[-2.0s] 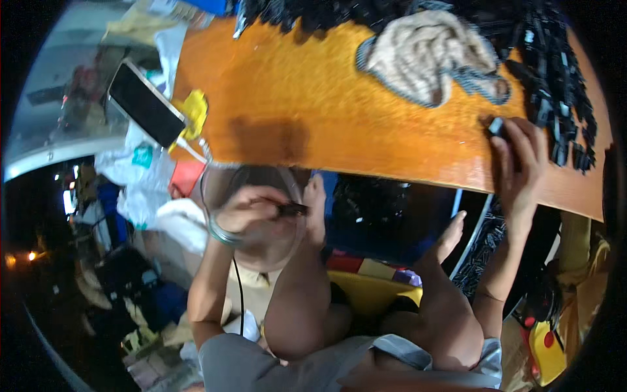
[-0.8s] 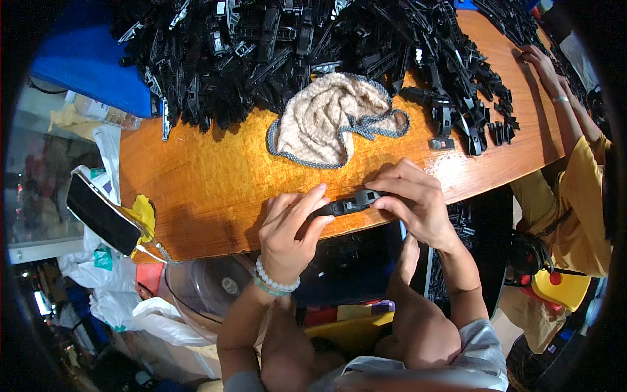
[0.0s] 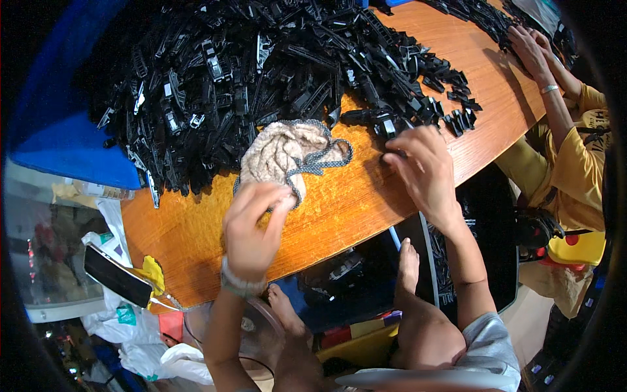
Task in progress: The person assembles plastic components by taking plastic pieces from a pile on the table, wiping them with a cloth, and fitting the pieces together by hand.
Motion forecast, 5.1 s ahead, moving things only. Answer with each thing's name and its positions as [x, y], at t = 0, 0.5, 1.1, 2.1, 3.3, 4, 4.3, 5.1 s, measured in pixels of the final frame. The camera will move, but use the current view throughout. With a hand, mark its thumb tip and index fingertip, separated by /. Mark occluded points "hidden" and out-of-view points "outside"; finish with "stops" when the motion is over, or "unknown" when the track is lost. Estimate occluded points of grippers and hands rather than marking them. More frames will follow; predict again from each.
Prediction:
long black plastic clip base: [362, 117] [362, 110] [312, 213] hidden hidden hidden hidden hidden
long black plastic clip base: hidden hidden hidden hidden [265, 300] [266, 319] [306, 232] hidden
small black plastic clip cap: hidden hidden hidden [394, 160] [371, 170] [365, 172] [352, 193] hidden
left hand: [294, 203]/[288, 188] [345, 123]/[347, 104] [307, 224]/[308, 205] [316, 182]/[304, 166] [251, 309]/[242, 299] [254, 323]/[247, 311] [301, 248]/[294, 233] [306, 226]/[300, 211]
right hand: [384, 165]/[389, 156] [402, 145]/[385, 127] [388, 165]/[393, 144] [372, 232]/[368, 217] [381, 180]/[378, 160] [378, 179]/[375, 161] [364, 203]/[365, 188] [345, 257]/[338, 235]

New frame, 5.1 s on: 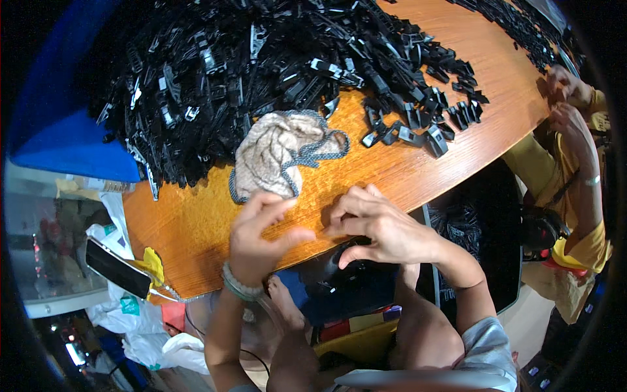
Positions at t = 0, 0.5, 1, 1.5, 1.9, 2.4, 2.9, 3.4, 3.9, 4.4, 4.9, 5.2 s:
long black plastic clip base: [335, 72] [346, 70] [339, 213] [343, 206] [343, 209] hidden hidden hidden hidden hidden hidden hidden
small black plastic clip cap: [372, 137] [370, 145] [370, 154] [365, 200] [359, 205] hidden hidden hidden hidden hidden hidden hidden
long black plastic clip base: hidden hidden hidden [364, 107] [364, 107] [369, 111] [352, 194] [336, 190] [339, 205] [334, 212] hidden hidden
small black plastic clip cap: hidden hidden hidden [424, 157] [424, 157] [415, 160] [409, 163] [395, 171] [366, 193] [352, 206] hidden hidden
small black plastic clip cap: hidden hidden hidden [381, 115] [381, 115] [381, 115] [381, 115] [381, 115] [381, 115] [381, 115] [371, 113] [377, 143]
left hand: [304, 220]/[298, 204] [323, 75]/[326, 60] [329, 225]/[327, 208] [334, 219]/[329, 202] [339, 217]/[337, 200] [354, 122]/[369, 105] [355, 205]/[354, 182] [344, 198]/[334, 183] [329, 218]/[325, 206] [339, 225]/[331, 205] [317, 92]/[311, 80] [318, 101]/[312, 85]
right hand: [344, 254]/[337, 231] [377, 152]/[370, 135] [374, 161]/[374, 145] [379, 207]/[372, 189] [370, 214]/[363, 196] [418, 170]/[426, 150] [407, 173]/[407, 152] [394, 182]/[388, 155] [374, 199]/[370, 180] [360, 217]/[353, 200] [381, 122]/[384, 114] [384, 160]/[391, 149]

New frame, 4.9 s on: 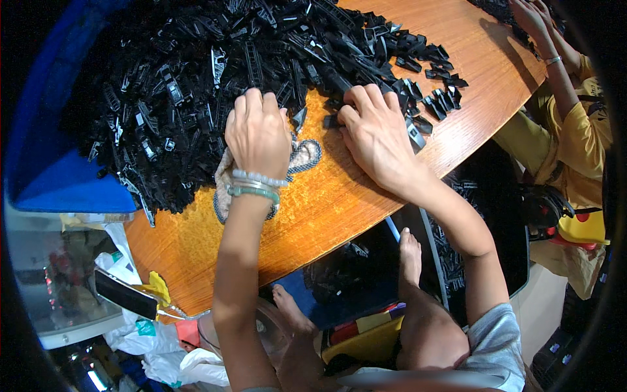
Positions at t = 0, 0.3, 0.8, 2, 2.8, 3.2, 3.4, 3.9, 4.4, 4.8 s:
long black plastic clip base: [282, 105] [285, 105] [301, 189] [242, 337] [284, 240] [285, 241] [279, 246] hidden hidden hidden
small black plastic clip cap: [332, 122] [337, 153] [339, 174] [355, 153] [342, 178] [301, 234] [297, 237] hidden hidden hidden
long black plastic clip base: hidden hidden hidden hidden hidden hidden hidden hidden [289, 207] [303, 235]
left hand: [278, 110]/[270, 98] [280, 118]/[271, 104] [299, 201]/[295, 175] [240, 342]/[238, 337] [288, 252]/[279, 220] [281, 250]/[270, 241] [288, 252]/[274, 241] [297, 100]/[290, 89] [292, 219]/[277, 212] [284, 232]/[286, 215]
right hand: [345, 128]/[347, 119] [350, 166]/[353, 155] [349, 183]/[333, 161] [369, 160]/[356, 139] [354, 187]/[341, 161] [315, 240]/[301, 223] [314, 250]/[298, 234] [328, 131]/[322, 123] [352, 181]/[341, 160] [355, 189]/[350, 163]

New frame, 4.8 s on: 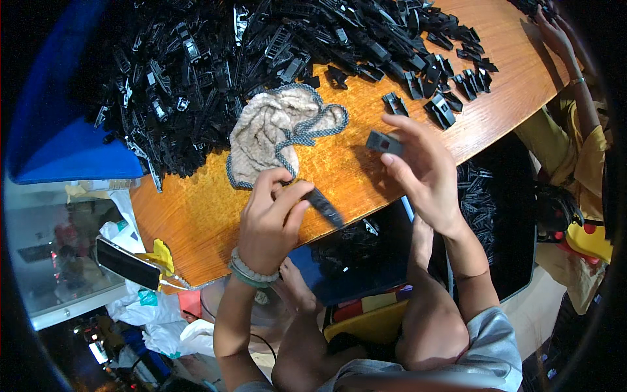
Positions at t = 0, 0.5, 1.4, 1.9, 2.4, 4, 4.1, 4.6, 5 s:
long black plastic clip base: [321, 205] [333, 193] hidden hidden hidden hidden hidden hidden hidden
small black plastic clip cap: [384, 144] [351, 190] hidden hidden hidden hidden hidden hidden hidden
long black plastic clip base: hidden hidden [270, 94] [254, 301] [257, 308] hidden hidden hidden hidden
small black plastic clip cap: [395, 106] [395, 106] [381, 114] [409, 98] [390, 108] hidden hidden hidden hidden
long black plastic clip base: hidden hidden hidden hidden hidden hidden hidden [328, 71] [298, 142]
small black plastic clip cap: hidden hidden hidden hidden hidden hidden hidden [359, 101] [366, 131]
left hand: [301, 200]/[305, 182] [328, 199]/[324, 185] [259, 112]/[257, 97] [249, 316]/[248, 307] [249, 310]/[250, 307] [308, 197]/[304, 186] [297, 129]/[299, 115] [304, 86]/[312, 62] [285, 165]/[278, 140]
right hand: [382, 159]/[378, 131] [365, 200]/[357, 177] [394, 130]/[396, 119] [414, 111]/[410, 92] [418, 109]/[405, 88] [339, 216]/[332, 197] [349, 160]/[338, 142] [370, 108]/[370, 103] [377, 141]/[377, 131]

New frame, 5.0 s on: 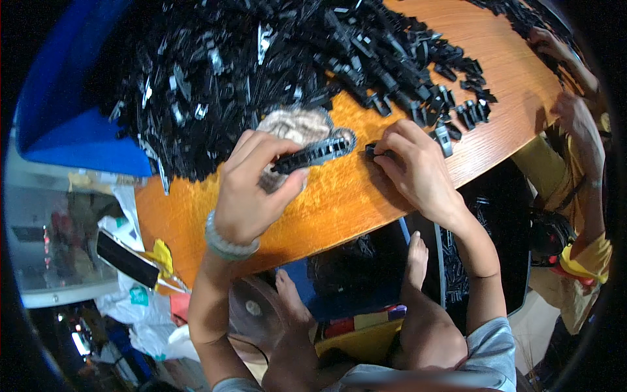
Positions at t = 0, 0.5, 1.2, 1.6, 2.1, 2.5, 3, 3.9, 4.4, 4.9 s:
long black plastic clip base: [312, 155] [243, 310] [262, 307] [330, 194] [328, 203] hidden hidden hidden hidden hidden
small black plastic clip cap: [373, 151] [374, 170] [387, 173] [376, 179] [346, 200] hidden hidden hidden hidden hidden
long black plastic clip base: hidden hidden hidden hidden hidden hidden [325, 115] [262, 308] [258, 317] [255, 300]
small black plastic clip cap: hidden hidden hidden hidden hidden hidden [389, 114] [423, 134] [426, 133] [418, 139]
left hand: [297, 175]/[293, 151] [236, 319]/[235, 311] [252, 311]/[249, 301] [315, 207]/[316, 198] [325, 210]/[320, 195] [313, 182]/[301, 157] [312, 129]/[305, 118] [252, 320]/[256, 320] [253, 321]/[249, 320] [246, 307]/[244, 300]
right hand: [383, 161]/[384, 151] [375, 181]/[371, 161] [390, 181]/[388, 163] [390, 188]/[392, 170] [356, 206]/[351, 190] [355, 228]/[352, 210] [399, 125]/[400, 117] [428, 142]/[417, 126] [434, 137]/[417, 121] [435, 139]/[414, 126]

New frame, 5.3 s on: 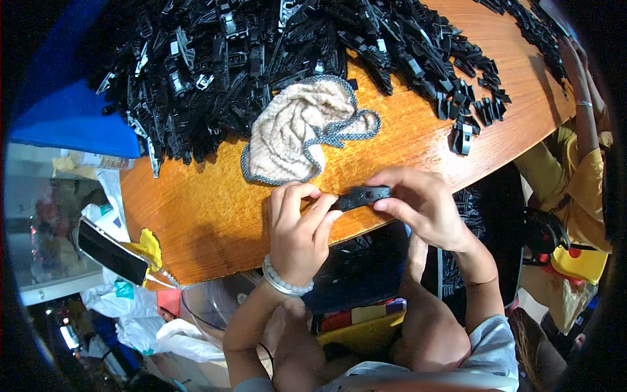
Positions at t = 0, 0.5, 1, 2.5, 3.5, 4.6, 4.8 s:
small black plastic clip cap: [373, 194] [380, 189] [363, 206] hidden hidden hidden hidden
long black plastic clip base: hidden hidden hidden hidden [324, 219] [350, 212] [333, 211]
small black plastic clip cap: hidden hidden hidden hidden [430, 163] [401, 168] [375, 193]
left hand: [330, 213]/[330, 197] [337, 211]/[332, 196] [332, 204]/[328, 190] [362, 139]/[366, 109] [297, 233]/[298, 206] [355, 228]/[346, 190] [325, 227]/[315, 201]
right hand: [377, 205]/[366, 182] [388, 195]/[381, 177] [374, 213]/[366, 194] [424, 74]/[425, 58] [438, 164]/[429, 148] [402, 183]/[400, 154] [379, 209]/[374, 180]

